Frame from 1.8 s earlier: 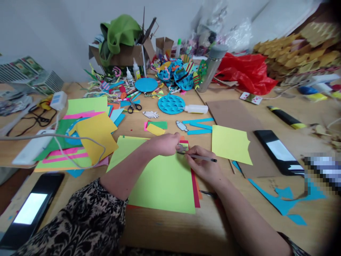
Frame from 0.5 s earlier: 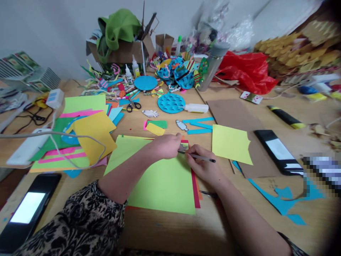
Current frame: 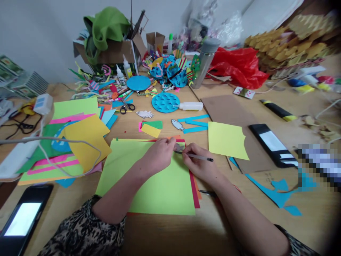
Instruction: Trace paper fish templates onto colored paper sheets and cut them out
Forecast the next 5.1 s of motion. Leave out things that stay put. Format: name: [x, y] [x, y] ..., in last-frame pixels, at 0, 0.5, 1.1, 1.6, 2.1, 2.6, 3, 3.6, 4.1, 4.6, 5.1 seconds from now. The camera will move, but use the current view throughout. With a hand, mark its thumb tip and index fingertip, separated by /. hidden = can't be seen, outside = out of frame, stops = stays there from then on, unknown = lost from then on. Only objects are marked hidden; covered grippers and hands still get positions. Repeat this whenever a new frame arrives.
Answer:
gray pen with black end: [197, 156] [199, 154] [201, 153] [202, 150] stops
left hand: [165, 152]/[175, 150] [167, 151]/[174, 151] [166, 149]/[176, 149] [171, 150]/[178, 152] [171, 151]/[177, 153] [172, 151]/[177, 153] [172, 151]/[178, 152] [172, 151]/[178, 152] [171, 152]/[179, 152] [175, 152]/[181, 152] [173, 154]/[182, 154]
right hand: [184, 156]/[186, 157] [185, 154]/[186, 156] [187, 152]/[190, 156] [188, 150]/[190, 154] [188, 149]/[191, 152] [188, 148]/[191, 152] [189, 149]/[192, 152] [190, 148]/[193, 151] [191, 148]/[194, 151] [192, 148]/[195, 150] [189, 150]/[190, 152]

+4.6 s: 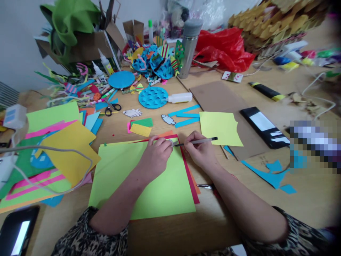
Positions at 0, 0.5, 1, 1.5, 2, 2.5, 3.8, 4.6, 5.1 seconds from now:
gray pen with black end: [198, 142] [197, 143] [203, 137] [201, 135] [199, 137] [198, 141] [201, 140] stops

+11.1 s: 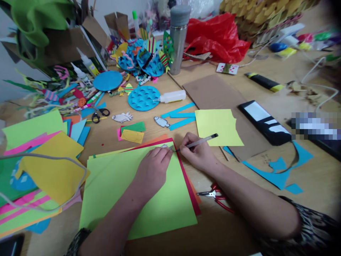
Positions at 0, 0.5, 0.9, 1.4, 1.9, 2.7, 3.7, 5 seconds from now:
gray pen with black end: [198, 142] [198, 142] [198, 142] [198, 142] [198, 143] [198, 142] [198, 142] [198, 151]
left hand: [164, 161]/[173, 152] [163, 161]/[174, 152] [163, 160]/[174, 153] [163, 160]/[174, 152] [163, 161]/[174, 152] [163, 161]/[173, 152] [163, 161]/[174, 152] [155, 153]/[159, 146]
right hand: [182, 148]/[186, 150] [181, 148]/[186, 150] [182, 148]/[186, 150] [181, 148]/[186, 149] [181, 148]/[186, 150] [181, 148]/[186, 150] [181, 148]/[185, 150] [182, 142]/[177, 140]

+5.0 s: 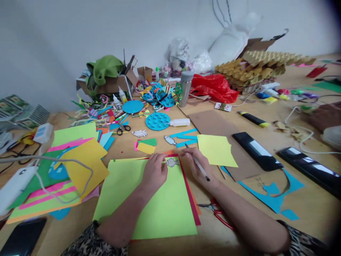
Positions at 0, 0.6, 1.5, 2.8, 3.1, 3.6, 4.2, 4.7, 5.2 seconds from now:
gray pen with black end: [198, 164] [186, 167] [189, 165] [193, 165] [193, 148] [154, 128] [199, 162] [194, 166] [196, 160]
white paper fish template: [172, 162] [171, 162] [171, 163] [172, 160] [171, 149] [141, 133] stops
left hand: [163, 163]/[168, 158] [167, 164]/[169, 161] [165, 164]/[168, 160] [168, 161]/[167, 155] [162, 156]/[160, 160] [168, 166]/[164, 172] [161, 159]/[163, 158] [160, 163]/[165, 158] [161, 164]/[167, 159]
right hand: [186, 155]/[182, 153] [180, 162]/[174, 159] [179, 162]/[177, 158] [179, 159]/[180, 158] [174, 147]/[177, 144] [151, 130]/[150, 128] [189, 158]/[184, 156] [199, 166]/[188, 159] [192, 155]/[184, 148]

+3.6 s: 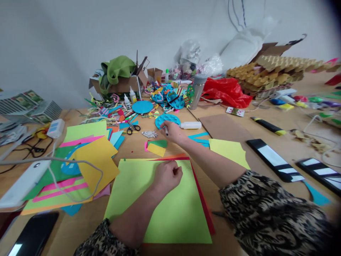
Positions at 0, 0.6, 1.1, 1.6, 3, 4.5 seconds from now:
gray pen with black end: [166, 129] [214, 168] [207, 171] [210, 166] [205, 148] [202, 151]
left hand: [180, 169]/[176, 175] [173, 161]/[175, 161] [171, 165]/[177, 160] [173, 166]/[179, 162] [177, 172]/[185, 166] [177, 173]/[186, 166]
right hand: [163, 132]/[162, 129] [204, 162]/[198, 160] [212, 171]/[201, 164] [206, 160]/[198, 152] [187, 152]/[191, 155] [187, 154]/[190, 159]

